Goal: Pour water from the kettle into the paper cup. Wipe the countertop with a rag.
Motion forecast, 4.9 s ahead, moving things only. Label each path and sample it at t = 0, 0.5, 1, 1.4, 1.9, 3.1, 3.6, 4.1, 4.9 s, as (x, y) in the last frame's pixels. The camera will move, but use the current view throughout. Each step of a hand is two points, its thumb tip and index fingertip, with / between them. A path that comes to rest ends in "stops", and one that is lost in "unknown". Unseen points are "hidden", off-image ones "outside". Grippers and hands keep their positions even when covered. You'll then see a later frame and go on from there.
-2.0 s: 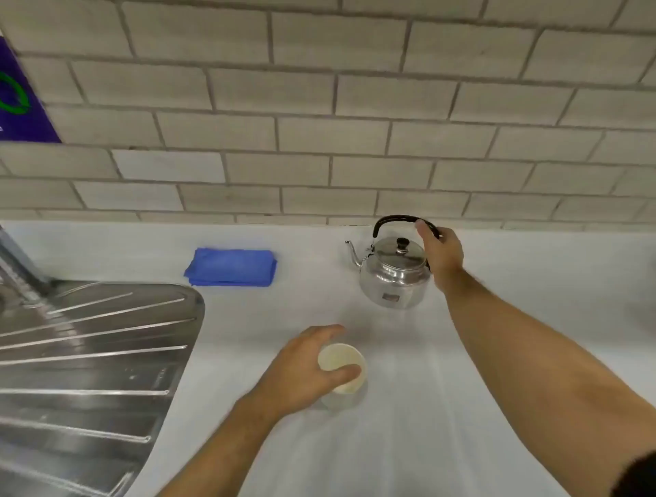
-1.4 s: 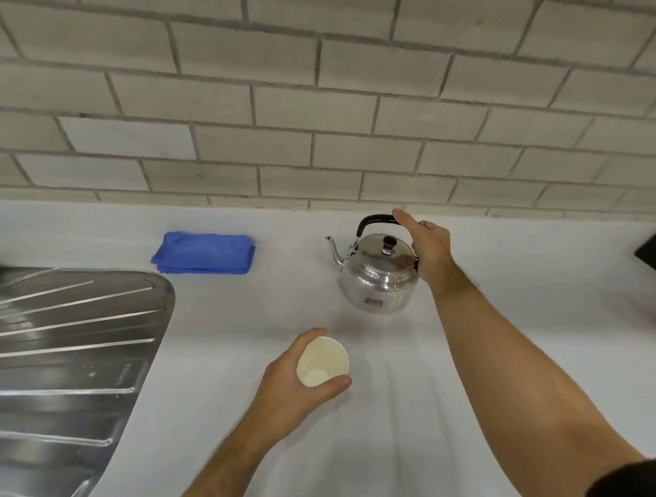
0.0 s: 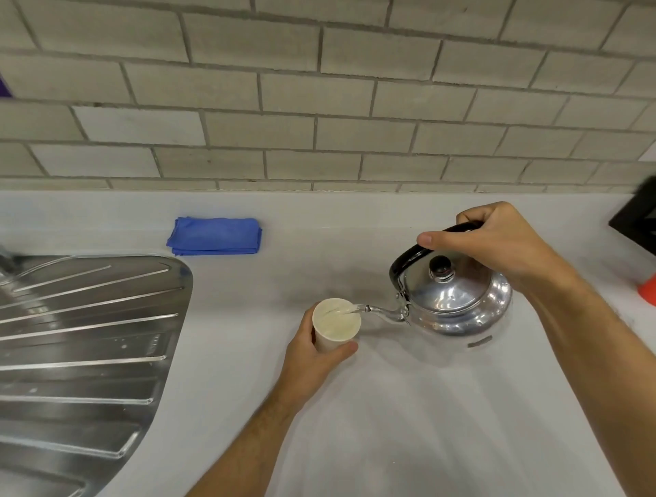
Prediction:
silver kettle with black handle: (454, 294) (463, 292) (470, 292) (473, 290) (476, 289) (436, 264) (418, 235) stops
left hand: (358, 348)/(334, 306) (357, 350)/(332, 307) (355, 350)/(333, 308) (357, 350)/(332, 307) (356, 350)/(332, 307) (355, 352)/(333, 309) (355, 354)/(333, 309) (349, 362)/(328, 304) (219, 267)/(221, 250)
right hand: (418, 239)/(470, 247) (423, 239)/(476, 250) (427, 238)/(480, 249) (428, 238)/(479, 247) (429, 236)/(480, 246) (472, 198)/(482, 214) (444, 183)/(445, 194) (453, 182)/(459, 183) (267, 239)/(273, 240)

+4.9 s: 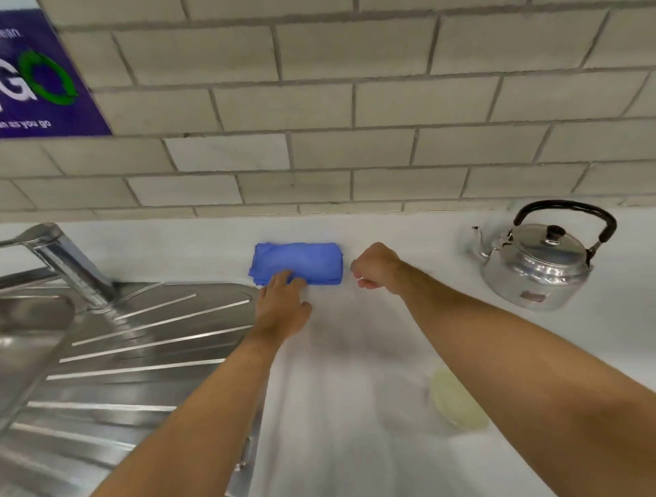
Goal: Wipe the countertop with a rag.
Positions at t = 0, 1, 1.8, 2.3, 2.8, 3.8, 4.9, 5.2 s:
blue rag: (298, 261) (285, 250) (340, 407) (360, 398) (378, 395) outside (524, 447) outside
left hand: (303, 302)/(303, 281) (291, 279)/(285, 254) (352, 449)/(328, 419) (382, 392)/(378, 353) (394, 394)/(410, 363) outside (380, 460)/(368, 405) (453, 453)/(408, 373)
right hand: (354, 270)/(359, 270) (310, 237)/(311, 233) (431, 311)/(407, 305) (510, 409)/(482, 376) (507, 405)/(484, 372) (575, 470)/(541, 437) (487, 420)/(484, 380) (483, 465)/(482, 414)

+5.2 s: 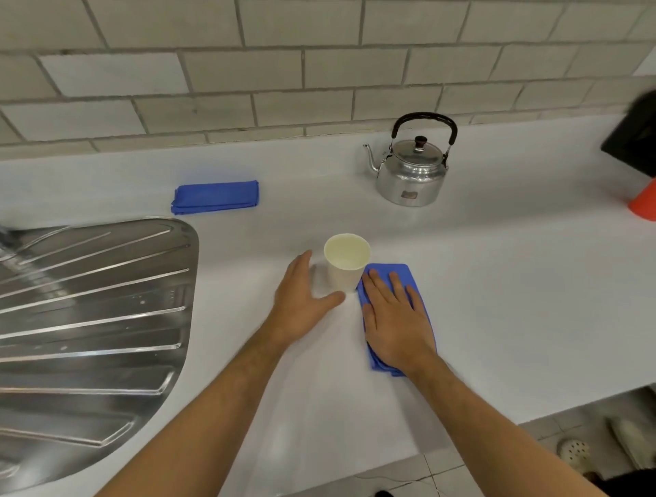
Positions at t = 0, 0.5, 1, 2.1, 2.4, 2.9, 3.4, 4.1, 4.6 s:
white paper cup: (346, 261) (347, 256) (342, 258) (281, 256) (277, 257) (321, 247) (341, 246) stops
blue rag: (395, 318) (403, 286) (399, 269) (341, 286) (339, 315) (401, 252) (411, 248) (448, 257) (399, 340)
left hand: (343, 293)/(310, 250) (373, 274)/(344, 239) (365, 274)/(340, 243) (310, 265)/(279, 236) (306, 267)/(275, 238) (347, 258)/(318, 229) (368, 259)/(341, 227) (325, 306)/(317, 271) (313, 339)/(315, 300)
right hand: (368, 302)/(369, 273) (380, 273)/(382, 247) (376, 256)/(378, 232) (311, 280)/(308, 254) (311, 314)/(299, 284) (380, 242)/(381, 221) (389, 244)/(384, 222) (427, 254)/(421, 231) (362, 327)/(371, 290)

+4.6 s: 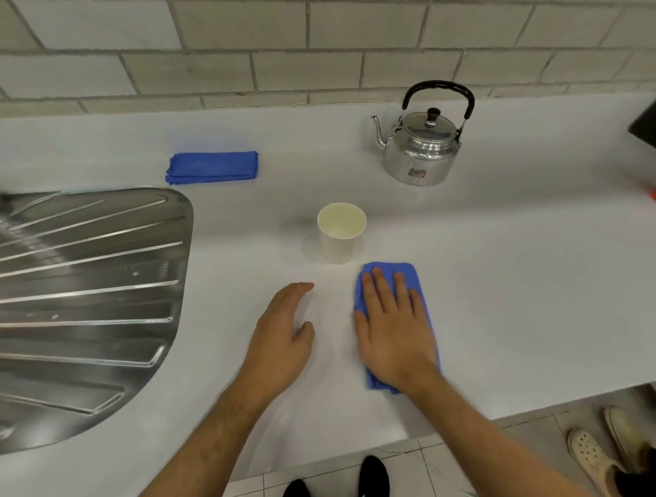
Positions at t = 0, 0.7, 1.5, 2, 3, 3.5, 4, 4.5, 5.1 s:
blue rag: (396, 325) (260, 357) (277, 256) (242, 296) (319, 193) (316, 214) (249, 284) (326, 332) (370, 322)
left hand: (307, 320)/(311, 280) (250, 331)/(251, 305) (303, 247)/(301, 221) (263, 286)/(262, 257) (334, 193)/(341, 174) (329, 222)/(342, 199) (277, 273)/(266, 241) (362, 324)/(354, 282) (310, 299)/(330, 292)
right hand: (359, 310)/(370, 272) (293, 324)/(272, 327) (384, 248)/(390, 224) (386, 248)/(391, 224) (383, 247)/(390, 222) (385, 246)/(389, 221) (384, 246)/(389, 224) (394, 270)/(379, 266) (352, 314)/(360, 285)

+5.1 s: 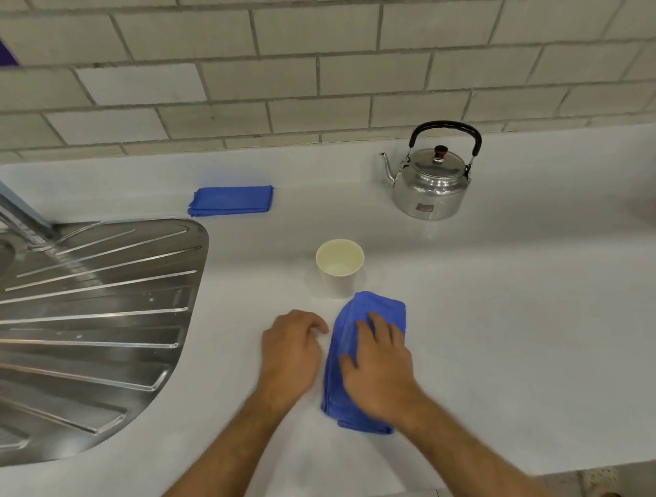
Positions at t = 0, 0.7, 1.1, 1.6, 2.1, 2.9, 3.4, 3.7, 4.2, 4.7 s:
blue rag: (364, 361) (366, 240) (363, 206) (328, 202) (393, 245) (423, 313) (392, 327) (301, 256) (232, 189) (233, 196)
left hand: (304, 334)/(325, 327) (287, 288)/(277, 261) (289, 288)/(279, 261) (287, 286)/(279, 257) (285, 288)/(276, 260) (417, 328)/(379, 312) (368, 346)/(356, 337) (244, 262)/(217, 238) (197, 206)/(199, 187) (202, 203)/(202, 191)
right hand: (346, 352)/(357, 321) (353, 253)/(353, 222) (349, 212)/(357, 190) (318, 212)/(318, 190) (374, 252)/(385, 231) (447, 295)/(449, 277) (430, 331)/(430, 320) (346, 257)/(349, 245) (277, 191)/(263, 174) (265, 198)/(265, 179)

